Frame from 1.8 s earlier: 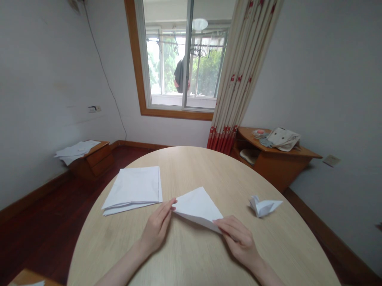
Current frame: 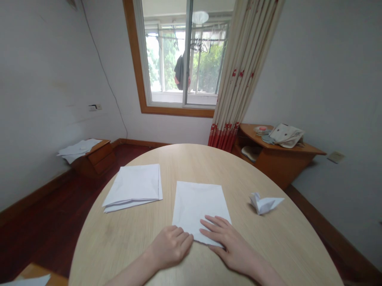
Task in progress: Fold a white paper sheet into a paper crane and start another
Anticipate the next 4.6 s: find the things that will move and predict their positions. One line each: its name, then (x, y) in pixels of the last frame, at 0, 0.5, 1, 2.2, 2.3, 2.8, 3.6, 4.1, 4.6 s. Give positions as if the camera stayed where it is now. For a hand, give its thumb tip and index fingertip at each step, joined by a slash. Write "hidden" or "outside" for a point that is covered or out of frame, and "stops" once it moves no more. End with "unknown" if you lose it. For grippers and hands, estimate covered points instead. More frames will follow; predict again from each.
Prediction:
white paper sheet: (201, 211) (206, 213) (206, 207) (198, 204) (198, 204) (199, 202) (195, 206) stops
left hand: (190, 240)/(189, 245) (187, 238)/(193, 237) (187, 227)/(188, 233) (183, 226)/(181, 228) (184, 226)/(182, 228) (185, 226)/(182, 229) (186, 234)/(186, 235) (185, 244)/(189, 233) (186, 251)/(192, 236)
right hand: (210, 246)/(197, 231) (220, 245)/(205, 234) (219, 220)/(223, 229) (216, 199)/(218, 194) (212, 204)/(214, 194) (196, 221)/(194, 217) (196, 219)/(197, 220) (199, 218)/(196, 220) (203, 218)/(198, 216)

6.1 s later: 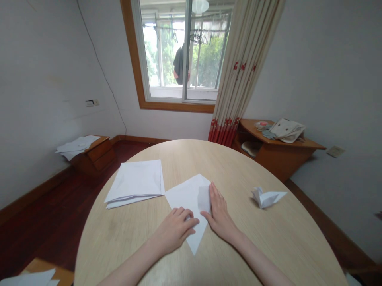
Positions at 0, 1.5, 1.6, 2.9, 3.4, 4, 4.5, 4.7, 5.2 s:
left hand: (195, 229)/(199, 224) (193, 227)/(199, 217) (194, 227)/(201, 219) (186, 224)/(199, 217) (188, 225)/(198, 217) stops
right hand: (204, 207)/(211, 185) (206, 206)/(211, 186) (206, 206)/(210, 187) (204, 227)/(208, 236) (201, 247)/(206, 256) (207, 211)/(214, 222) (203, 226)/(212, 238) (202, 234)/(211, 245) (200, 248)/(207, 258)

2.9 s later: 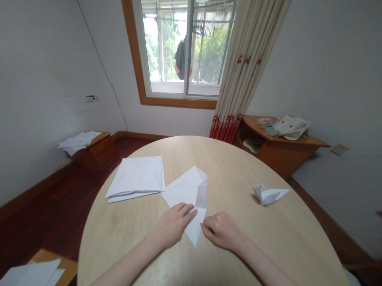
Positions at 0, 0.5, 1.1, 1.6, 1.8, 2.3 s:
right hand: (204, 223)/(209, 231) (201, 242)/(206, 251) (207, 207)/(214, 218) (203, 222)/(212, 234) (202, 229)/(211, 240) (200, 242)/(207, 253)

